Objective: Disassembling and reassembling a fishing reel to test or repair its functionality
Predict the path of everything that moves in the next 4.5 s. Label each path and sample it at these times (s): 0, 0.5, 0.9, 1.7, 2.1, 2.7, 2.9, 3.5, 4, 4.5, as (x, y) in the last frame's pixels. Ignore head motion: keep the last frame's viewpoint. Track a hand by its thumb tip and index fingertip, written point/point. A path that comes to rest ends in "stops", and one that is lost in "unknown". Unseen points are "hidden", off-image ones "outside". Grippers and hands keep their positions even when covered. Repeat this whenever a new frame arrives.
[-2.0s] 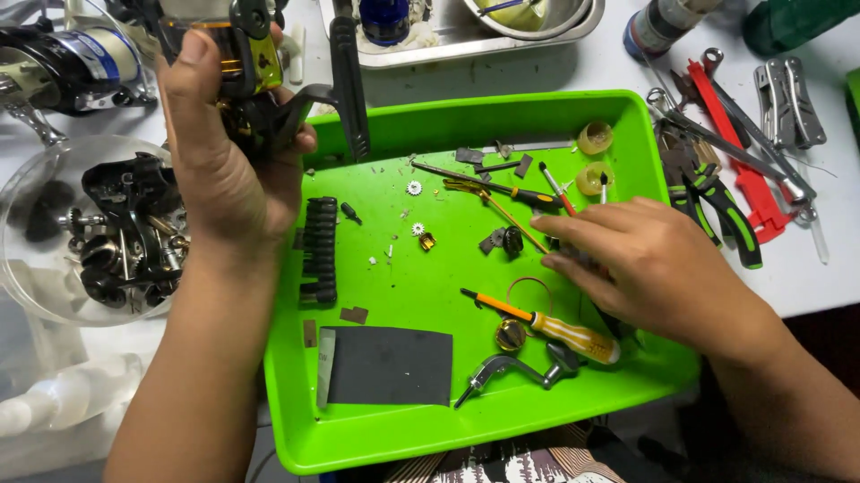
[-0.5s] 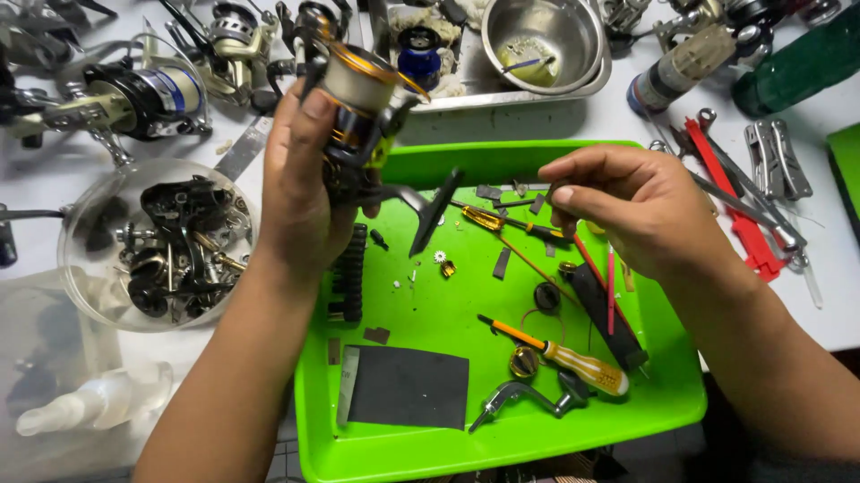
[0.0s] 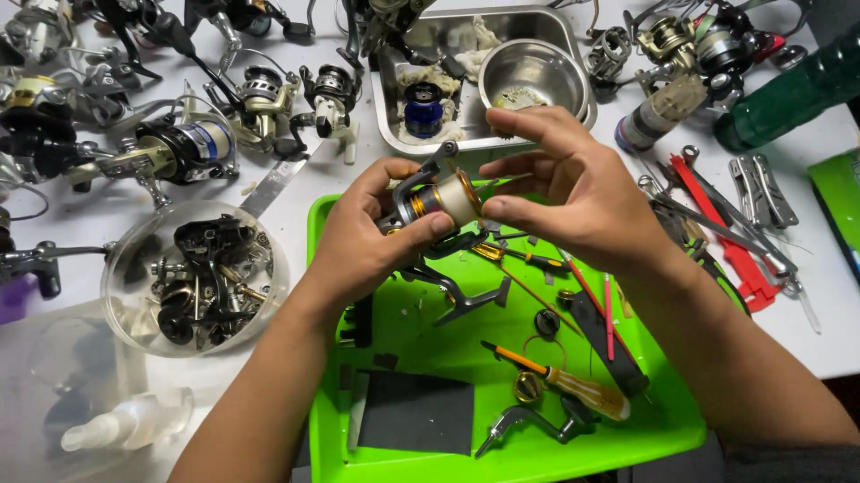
black and gold spinning reel body: (410, 221) (421, 224) (425, 225) (382, 172) (393, 148) (408, 172) (422, 179) (438, 196) (438, 196) (447, 198)
gold-rimmed spool with white line: (450, 200) (473, 202) (484, 199) (525, 179) (491, 205) (466, 223) (471, 230) (478, 253) (471, 250) (483, 258)
left hand: (448, 222)/(427, 185) (462, 239)/(437, 188) (461, 230)/(440, 189) (390, 173)/(401, 154) (466, 246)/(442, 162) (465, 256)/(451, 186) (464, 268)/(461, 201) (482, 285)/(473, 222) (475, 282)/(475, 216) (484, 293)/(481, 233)
right hand: (491, 215)/(490, 115) (493, 221)/(500, 116) (507, 213)/(520, 105) (555, 159)/(508, 126) (512, 182)/(464, 152) (531, 166)/(520, 148) (510, 211)/(502, 194) (502, 236)/(471, 236) (487, 250)/(491, 251) (513, 254)/(483, 252)

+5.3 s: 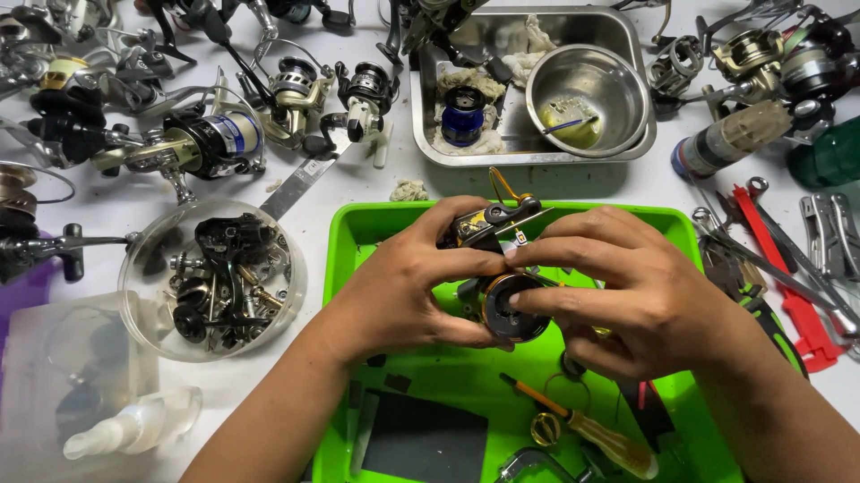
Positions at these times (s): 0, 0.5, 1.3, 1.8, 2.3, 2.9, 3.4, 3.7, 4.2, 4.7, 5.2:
right hand: (563, 315)/(517, 301) (531, 327)/(514, 288) (533, 330)/(515, 296) (533, 331)/(514, 299) (534, 331)/(515, 300) (528, 316)/(516, 292) (517, 297)/(514, 294) (538, 302)/(512, 299) (530, 304)/(521, 301) (562, 275)/(567, 274) (574, 212)/(585, 166)

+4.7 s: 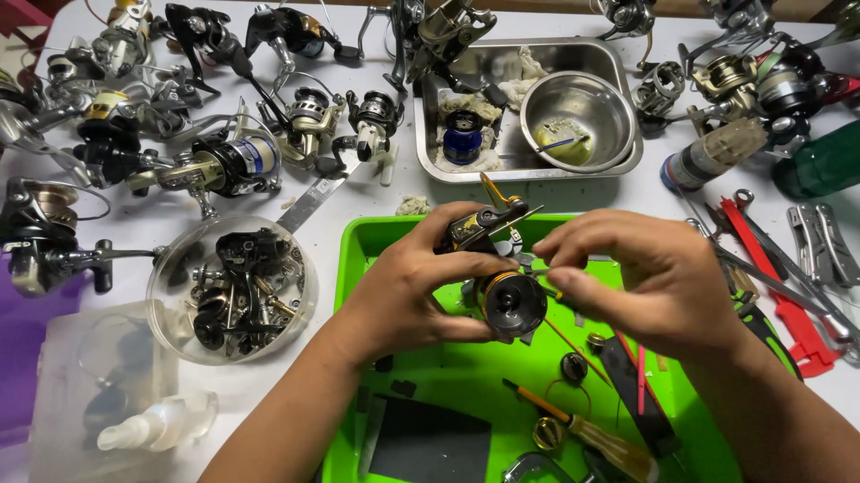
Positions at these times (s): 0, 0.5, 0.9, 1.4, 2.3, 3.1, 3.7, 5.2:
black and gold spinning reel body: (473, 236) (473, 237) (473, 237) (468, 236) (463, 235) (459, 228) (470, 226) (450, 265)
gold-rimmed spool with white line: (512, 303) (508, 312) (508, 313) (501, 310) (496, 308) (493, 297) (511, 299) (555, 230)
left hand: (501, 331)/(509, 266) (494, 342)/(512, 276) (497, 342)/(512, 277) (496, 351)/(509, 273) (496, 353)/(507, 269) (496, 347)/(503, 257) (505, 332)/(509, 255) (486, 289)/(464, 218)
right hand: (551, 275)/(556, 274) (562, 219)/(570, 177) (555, 225)/(557, 204) (564, 232)/(561, 211) (572, 245)/(569, 216) (541, 342)/(535, 241) (507, 323)/(520, 263) (562, 259)/(567, 201)

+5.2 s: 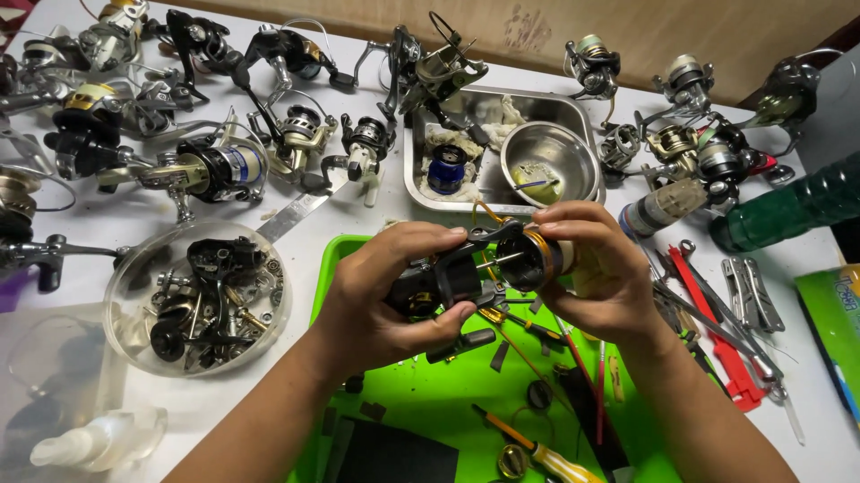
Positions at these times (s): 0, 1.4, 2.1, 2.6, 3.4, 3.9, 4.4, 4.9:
black and gold spinning reel body: (441, 282) (445, 295) (437, 282) (445, 288) (443, 289) (453, 301) (455, 304) (433, 269)
gold-rimmed spool with white line: (535, 258) (544, 267) (521, 267) (531, 269) (524, 266) (532, 267) (535, 275) (500, 263)
left hand: (472, 307)/(458, 238) (475, 318)/(468, 252) (462, 302)/(460, 240) (468, 311)/(469, 250) (466, 308)/(466, 247) (489, 322)/(483, 254) (485, 324)/(486, 251) (456, 284)/(455, 224)
right hand: (539, 285)/(548, 232) (556, 289)/(546, 240) (528, 298)/(537, 254) (537, 288)/(528, 239) (546, 281)/(526, 230) (555, 277)/(525, 227) (554, 295)/(538, 233) (525, 302)/(524, 252)

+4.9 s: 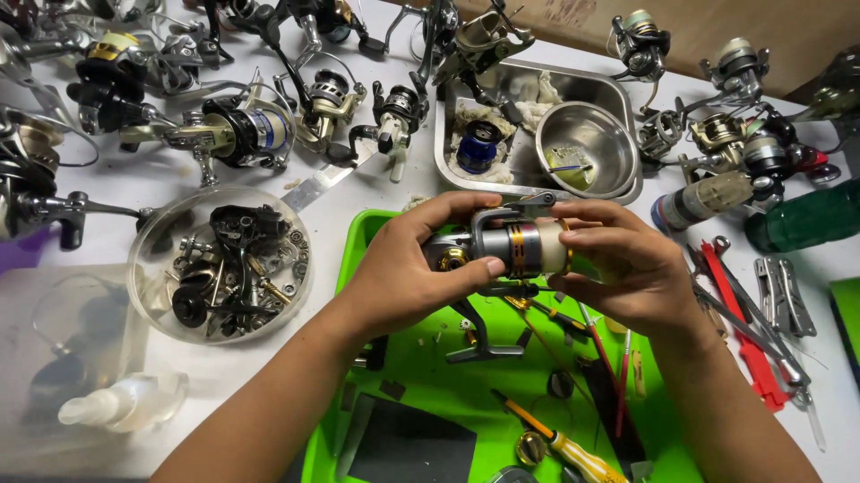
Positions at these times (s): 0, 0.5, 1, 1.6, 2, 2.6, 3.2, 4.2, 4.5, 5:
black and gold spinning reel body: (470, 251) (487, 266) (479, 258) (469, 254) stops
gold-rimmed spool with white line: (537, 248) (549, 262) (545, 252) (539, 249) (547, 251) (537, 250) (549, 257) (539, 250) (544, 248) (538, 257)
left hand: (495, 267)/(496, 205) (506, 293)/(518, 225) (500, 282)/(507, 212) (497, 273)/(498, 208) (498, 280)/(505, 212) (494, 273)/(499, 209) (500, 284)/(505, 214) (496, 273)/(497, 208) (501, 273)/(501, 205) (498, 278)/(503, 212)
right hand: (560, 291)/(566, 238) (578, 267)/(549, 241) (570, 304)/(576, 251) (566, 293)/(578, 243) (583, 262)/(569, 230) (561, 290)/(567, 227) (581, 279)/(574, 232) (557, 295)/(560, 222) (584, 275)/(576, 219) (558, 300)/(567, 234)

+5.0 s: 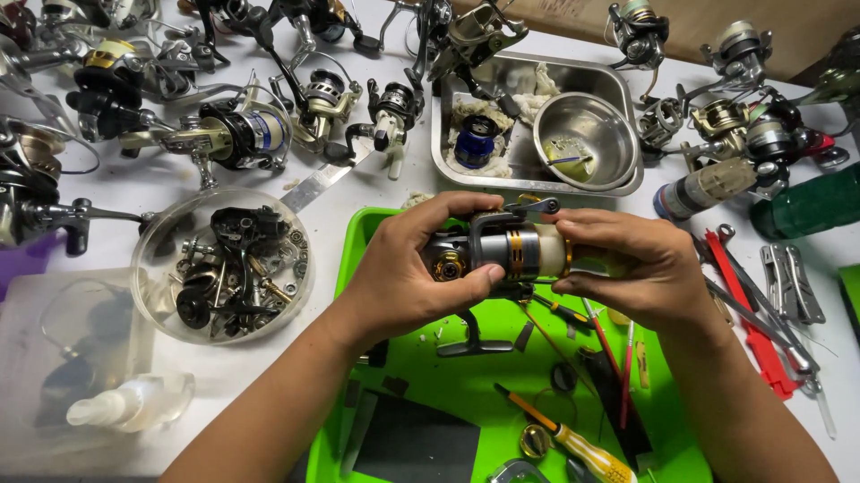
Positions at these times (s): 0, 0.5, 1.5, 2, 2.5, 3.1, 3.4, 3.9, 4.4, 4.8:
black and gold spinning reel body: (466, 255) (484, 270) (471, 263) (472, 264) (471, 263) (473, 259) (466, 255) stops
gold-rimmed spool with white line: (537, 251) (550, 264) (540, 259) (541, 261) (541, 260) (543, 252) stops
left hand: (495, 273)/(499, 207) (508, 294)/(514, 227) (496, 289)/(502, 223) (499, 291)/(498, 225) (497, 287)/(499, 221) (499, 284)/(505, 217) (492, 277)/(497, 214) stops
right hand: (558, 293)/(565, 228) (578, 263)/(552, 233) (555, 301)/(567, 236) (556, 302)/(568, 234) (555, 300)/(565, 243) (555, 287)/(559, 223) (540, 298)/(551, 234) (564, 281)/(559, 222) (561, 298)/(566, 245) (553, 298)/(562, 229)

